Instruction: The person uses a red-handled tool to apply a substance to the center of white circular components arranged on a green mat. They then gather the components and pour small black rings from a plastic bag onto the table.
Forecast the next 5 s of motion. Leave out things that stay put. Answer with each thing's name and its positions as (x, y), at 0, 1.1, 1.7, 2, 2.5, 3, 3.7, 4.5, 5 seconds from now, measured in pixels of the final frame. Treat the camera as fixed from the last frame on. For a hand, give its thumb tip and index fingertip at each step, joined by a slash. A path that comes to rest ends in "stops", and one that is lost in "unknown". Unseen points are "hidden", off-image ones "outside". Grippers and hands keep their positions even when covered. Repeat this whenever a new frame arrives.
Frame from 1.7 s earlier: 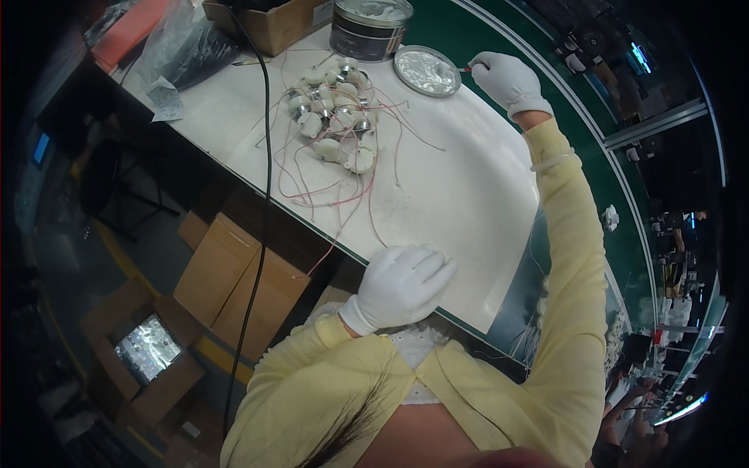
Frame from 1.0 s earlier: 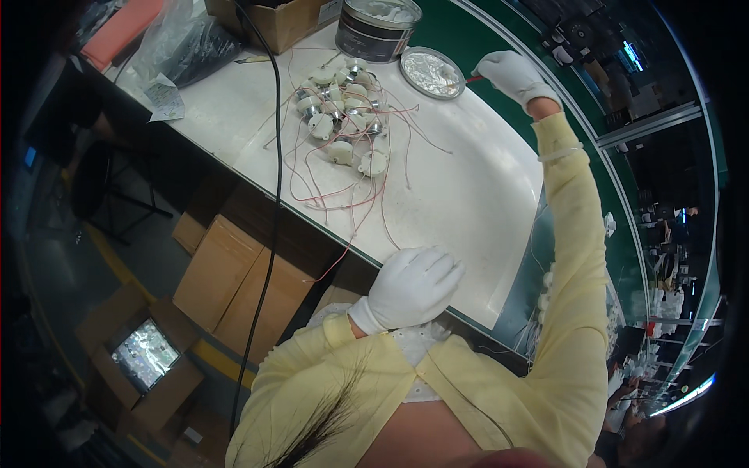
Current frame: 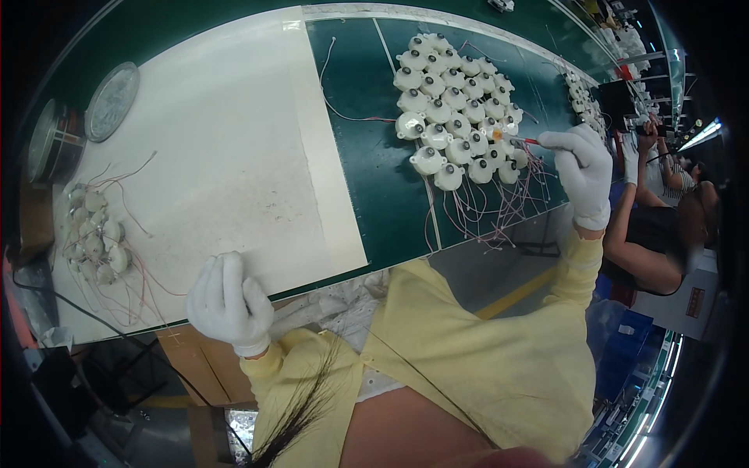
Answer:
red-handled brush: (524, 140) (511, 167) (513, 166) (528, 160) (529, 159) (543, 159) (535, 155) (534, 127) (549, 141)
left hand: (245, 271)/(231, 253) (244, 276)/(227, 257) (243, 276)/(226, 257) (244, 277)/(225, 257) (242, 277)/(226, 256) (240, 278)/(224, 259) (237, 278)/(221, 259) stops
right hand: (563, 151)/(546, 139) (551, 178)/(532, 164) (552, 178)/(535, 162) (562, 178)/(546, 160) (560, 178)/(546, 161) (574, 179)/(562, 162) (561, 169)/(549, 155) (541, 160)/(542, 136) (560, 166)/(561, 145)

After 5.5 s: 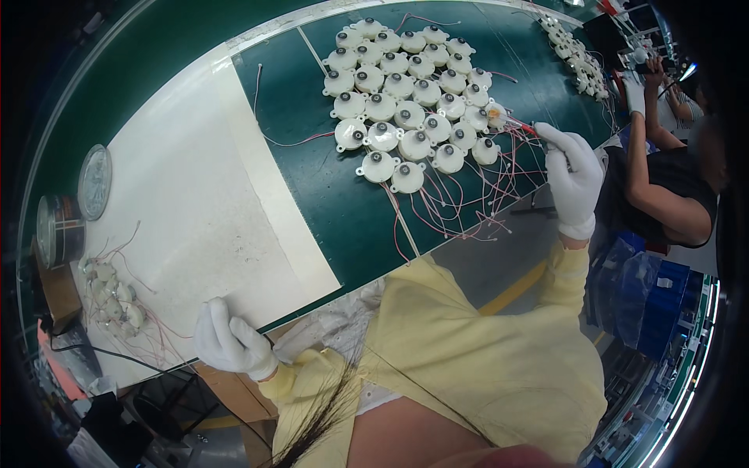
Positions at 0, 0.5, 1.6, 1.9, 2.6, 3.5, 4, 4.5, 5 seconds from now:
red-handled brush: (522, 125) (530, 130) (539, 132) (521, 162) (518, 145) (517, 146) (523, 144) (518, 143) (515, 145)
right hand: (551, 151)/(540, 127) (558, 154)/(548, 132) (564, 159)/(555, 134) (549, 166)/(529, 156) (546, 159)/(530, 141) (557, 167)/(543, 145) stops

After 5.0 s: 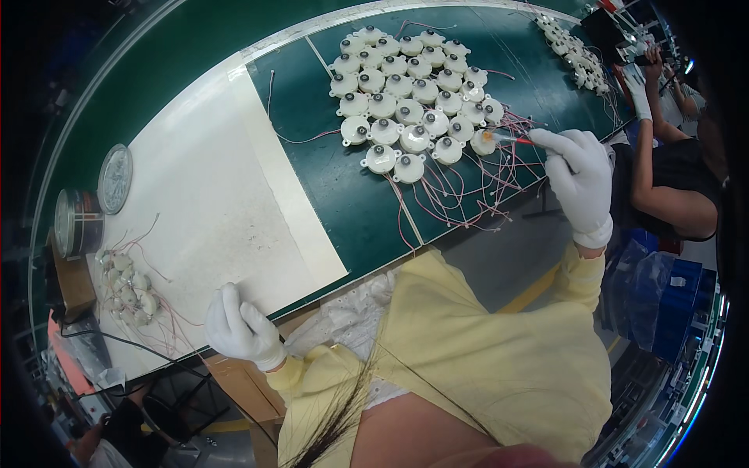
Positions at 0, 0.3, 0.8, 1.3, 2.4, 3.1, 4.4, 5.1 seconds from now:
red-handled brush: (517, 140) (535, 144) (271, 273) (47, 199) (102, 228) stops
large batch of white round wired components: (413, 99) (413, 99) (413, 99) (413, 99) (413, 99) (413, 97) (487, 64) (546, 55)
left hand: (240, 299)/(228, 283) (239, 299)/(225, 284) (293, 290)/(297, 236) (69, 206)/(70, 201) (312, 139)/(308, 86) (340, 140)/(333, 61) (417, 101)/(407, 38) (315, 25)/(295, 7)
right hand: (556, 155)/(539, 135) (570, 165)/(555, 142) (328, 277)/(295, 228) (314, 302)/(275, 248) (377, 252)/(358, 217) (357, 250)/(335, 211) (469, 165)/(458, 134) (418, 309)/(361, 272)

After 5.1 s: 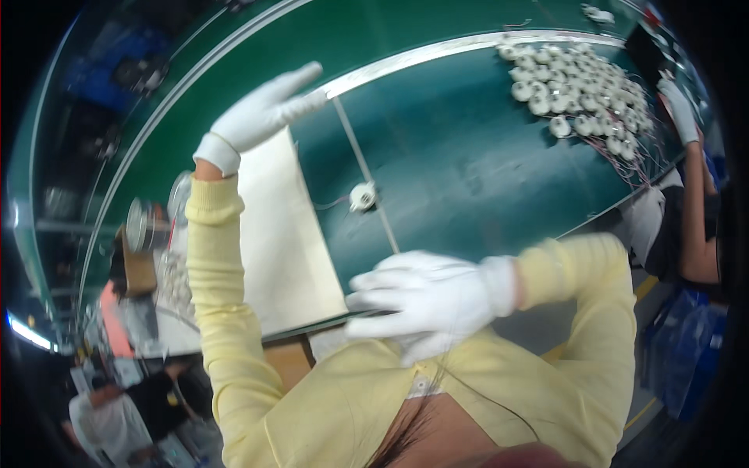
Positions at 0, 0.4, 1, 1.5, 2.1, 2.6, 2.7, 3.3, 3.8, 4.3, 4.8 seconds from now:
single white round wired component: (363, 197) (395, 177) hidden hidden hidden hidden hidden hidden hidden hidden hidden
clear plastic bag of black rings: (140, 322) (140, 322) (140, 322) (140, 322) (140, 322) (140, 322) (140, 322) (138, 321) (126, 339) (116, 342) (147, 345)
left hand: (329, 97)/(321, 68) (251, 137)/(245, 77) (212, 336)/(153, 312) (158, 400)/(117, 389) (107, 416)/(88, 412) (229, 378)/(208, 368) (261, 382)/(252, 368) (131, 323)/(134, 324) (171, 325)/(164, 326) (128, 355)/(127, 354) (126, 352)/(123, 353)
right hand: (403, 351)/(355, 313) (318, 205)/(313, 166) (313, 164)/(296, 126) (116, 315)/(83, 274) (115, 260)/(85, 213) (139, 291)/(110, 226) (237, 247)/(201, 211) (279, 193)/(262, 167) (147, 328)/(142, 327) (149, 342)/(148, 340) (162, 329)/(160, 333)

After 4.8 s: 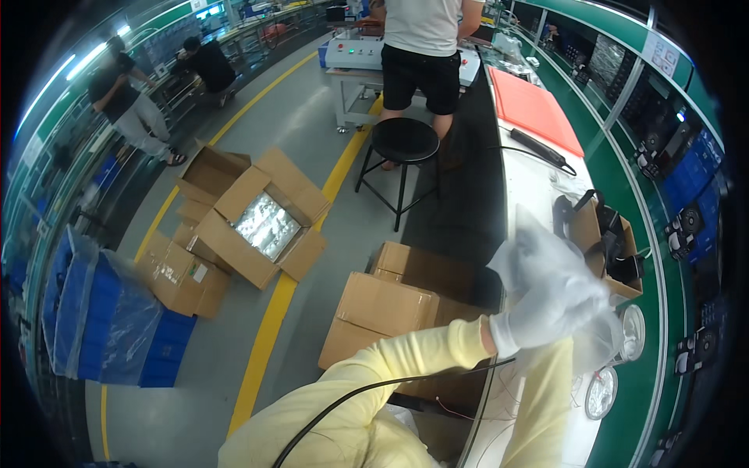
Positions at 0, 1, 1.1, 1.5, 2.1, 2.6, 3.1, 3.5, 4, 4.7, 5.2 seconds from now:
clear plastic bag of black rings: (562, 287) (568, 285) (570, 283) (570, 286) (577, 310) (595, 316) (580, 334) (578, 352) (590, 374) (590, 389) (590, 396)
handful of small black rings: hidden hidden hidden hidden (574, 287) (589, 295) (598, 351) (582, 424) outside outside outside
left hand: (597, 306)/(599, 300) (568, 252)/(571, 244) (569, 242)/(571, 236) (582, 238)/(586, 237) (623, 251)/(620, 249) (643, 245)/(635, 244) (636, 304)/(625, 304) (622, 325)/(615, 320) (627, 298)/(626, 295) (610, 299)/(613, 293) (607, 299)/(610, 292)
right hand: (534, 249)/(530, 237) (581, 251)/(579, 245) (584, 250)/(581, 244) (589, 241)/(585, 234) (585, 259)/(574, 260) (603, 268)/(594, 273) (618, 328)/(606, 330) (603, 406)/(594, 407) outside outside (571, 466)/(564, 467)

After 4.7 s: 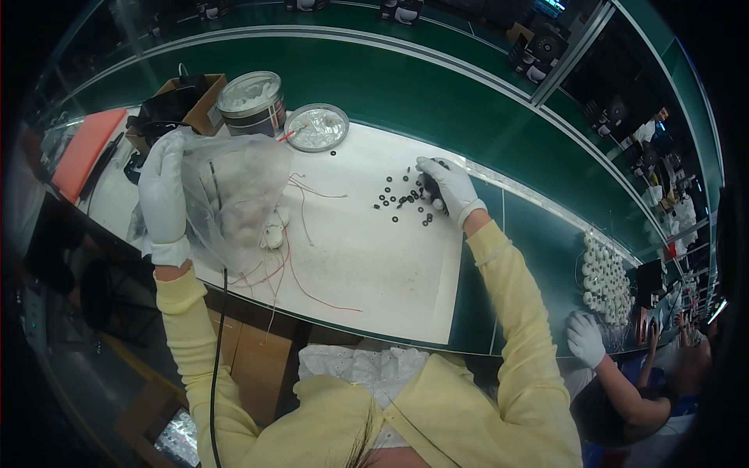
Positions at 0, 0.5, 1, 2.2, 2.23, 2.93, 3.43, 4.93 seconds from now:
clear plastic bag of black rings: (222, 199) (223, 204) (222, 204) (213, 208) (213, 209) (196, 214) (192, 218) (189, 218)
left hand: (173, 145)/(179, 133) (165, 155)/(171, 141) (162, 169)/(169, 150) (149, 184)/(159, 163) (149, 182)/(159, 162) (125, 201)/(131, 185) (112, 205)/(119, 184) (115, 213)/(120, 195)
right hand: (419, 158)/(419, 172) (413, 163)/(418, 168) (411, 169)/(420, 170) (432, 194)/(442, 164) (430, 194)/(441, 164) (528, 249)/(526, 225) (484, 328)/(520, 295) (560, 245)/(557, 231)

